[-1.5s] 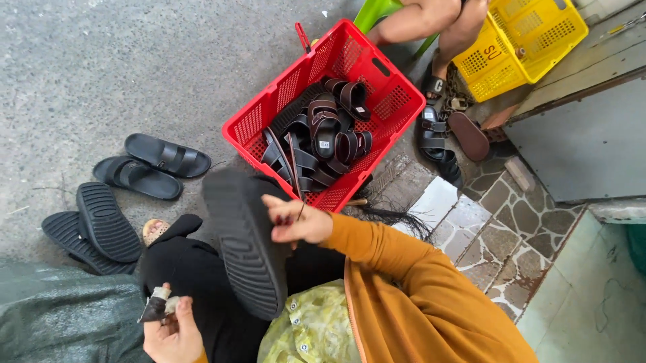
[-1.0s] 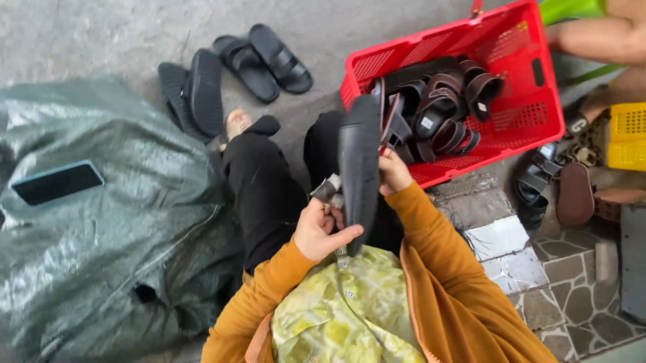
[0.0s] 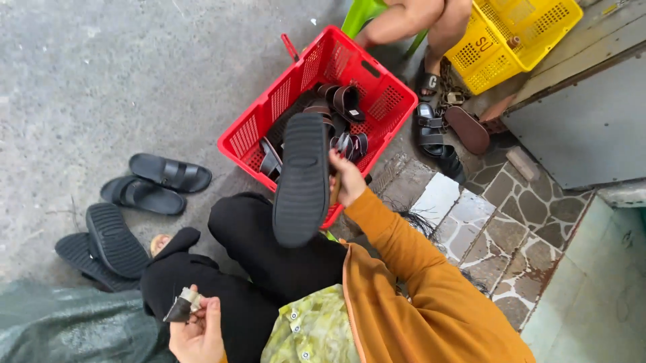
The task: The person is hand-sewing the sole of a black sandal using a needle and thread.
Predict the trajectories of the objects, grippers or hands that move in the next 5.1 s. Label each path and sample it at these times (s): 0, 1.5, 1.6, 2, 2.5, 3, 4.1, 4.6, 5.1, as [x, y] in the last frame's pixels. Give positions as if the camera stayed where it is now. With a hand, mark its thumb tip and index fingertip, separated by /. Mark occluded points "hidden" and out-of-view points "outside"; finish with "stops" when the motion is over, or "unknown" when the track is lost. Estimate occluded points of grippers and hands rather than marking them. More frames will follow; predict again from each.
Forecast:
black slide sandal: [302, 178] hidden hidden hidden [288, 111] stops
black slide sandal: [170, 172] [170, 172] [170, 172] [170, 172] [170, 172] [170, 172] [177, 213] [249, 298] [247, 284]
sewing awl needle: hidden hidden hidden hidden hidden hidden hidden [271, 285] [280, 297]
left hand: [215, 299]/[191, 289] [198, 300]/[182, 293] [200, 294]/[184, 287] [203, 283]/[189, 276] [203, 261]/[189, 253] [198, 251]/[186, 238] [192, 284]/[163, 276] [291, 324]/[252, 316] [296, 317]/[259, 315]
right hand: [329, 150]/[325, 158] [333, 240]/[333, 229] [330, 237]/[331, 226] [332, 238]/[338, 229] [317, 237]/[328, 220] [196, 183]/[195, 181] [189, 217]/[198, 212] [265, 293]/[262, 280] [283, 298]/[267, 278]

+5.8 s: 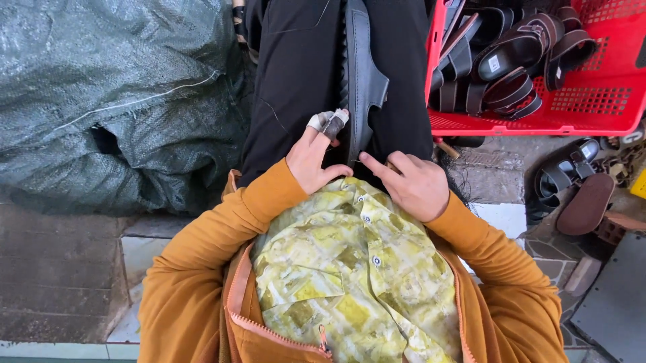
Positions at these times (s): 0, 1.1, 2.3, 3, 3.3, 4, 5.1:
black slide sandal: [360, 86] [375, 69] [393, 81] [357, 69] [359, 74] [362, 67] [355, 72]
sewing awl needle: [371, 163] hidden hidden hidden [351, 152] hidden [386, 170]
left hand: [359, 177]/[346, 114] [349, 154]/[329, 146] [344, 198]/[357, 191] [285, 136]/[289, 131] [333, 160]/[327, 131] [337, 152]/[333, 129] unknown
right hand: [379, 174]/[363, 157] [373, 164]/[377, 152] [381, 179]/[377, 174] [368, 160]/[370, 157] [357, 161]/[358, 146] [416, 153]/[400, 139] [400, 162]/[388, 151]

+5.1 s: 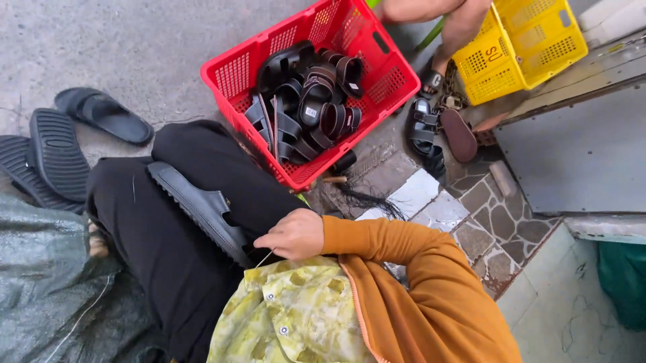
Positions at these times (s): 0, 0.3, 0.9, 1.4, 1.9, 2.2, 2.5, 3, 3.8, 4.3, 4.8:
black slide sandal: [202, 213] [202, 213] [202, 213] [202, 213] [199, 204] [195, 205] [190, 206] [184, 211] [170, 211] [169, 207] [140, 219]
sewing awl needle: [268, 256] [298, 210] [375, 94] [307, 166] [242, 235] [239, 238] [239, 241] [239, 246] [242, 243] [248, 240] [242, 242]
thin dark sewing thread: hidden hidden [201, 278] [200, 227] [154, 277] [140, 282] hidden hidden [152, 300] [152, 294] [242, 235]
right hand: [273, 243]/[257, 244] [350, 142]/[339, 138] [354, 94]/[352, 91] [288, 173]/[278, 175] [247, 238]/[224, 244] [245, 240]/[223, 243] [249, 244]/[229, 246] [245, 249]/[242, 242] [238, 265]/[215, 244] [235, 252]/[221, 248] [309, 149]/[295, 142]

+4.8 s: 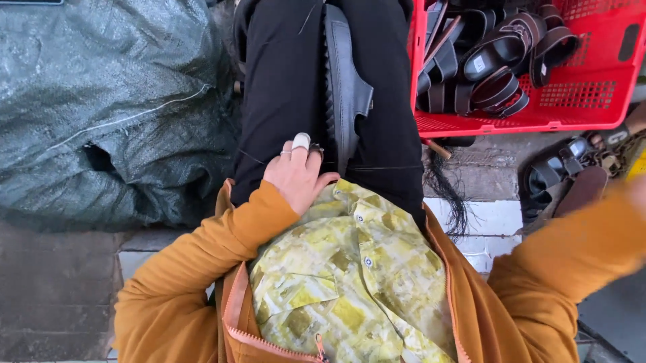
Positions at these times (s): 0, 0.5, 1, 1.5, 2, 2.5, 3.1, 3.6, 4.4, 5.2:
black slide sandal: [345, 86] [345, 86] [345, 90] [343, 89] [335, 88] [335, 94] [346, 93] [346, 93] [344, 95] [340, 99]
sewing awl needle: [385, 178] [374, 173] [364, 168] [366, 163] [353, 166] hidden hidden [370, 189] [362, 169] [360, 176]
thin dark sewing thread: [384, 167] [384, 113] [264, 133] [259, 132] hidden hidden [260, 161] [251, 168] [246, 126] [239, 150]
left hand: [339, 175]/[312, 160] [320, 118]/[317, 151] [352, 179]/[337, 125] [353, 178]/[333, 136] [346, 181]/[327, 147] [336, 167]/[331, 154] [342, 197]/[331, 201] [332, 174]/[337, 183] [345, 184]/[329, 143] [328, 179]/[330, 165]
right hand: [578, 158]/[567, 135] [369, 197]/[356, 186] [381, 173]/[358, 161] [375, 169]/[352, 158] [359, 173]/[360, 166] [374, 177]/[351, 164] [425, 196]/[414, 185] [366, 200]/[366, 159] [374, 176]/[349, 162] [355, 183]/[360, 169]

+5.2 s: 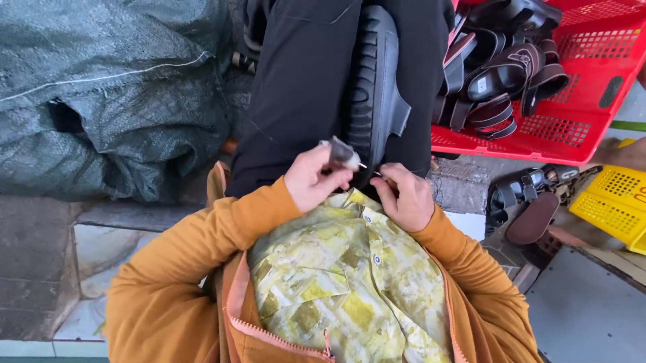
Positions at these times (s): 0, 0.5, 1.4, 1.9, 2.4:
black slide sandal: [376, 96] [388, 96] [388, 96] [390, 98] [391, 90]
sewing awl needle: [380, 175] [393, 197] [406, 208] [396, 176] [376, 163]
thin dark sewing thread: [260, 130] [268, 135] [287, 146] hidden hidden
left hand: [350, 174]/[354, 161] [380, 188]/[372, 183] [375, 170]/[382, 179] [373, 153]/[367, 121] [383, 185]/[375, 141]
right hand: [373, 181]/[381, 169] [415, 198]/[400, 184] [394, 207]/[387, 194] [408, 184]/[384, 170] [389, 175]/[382, 163]

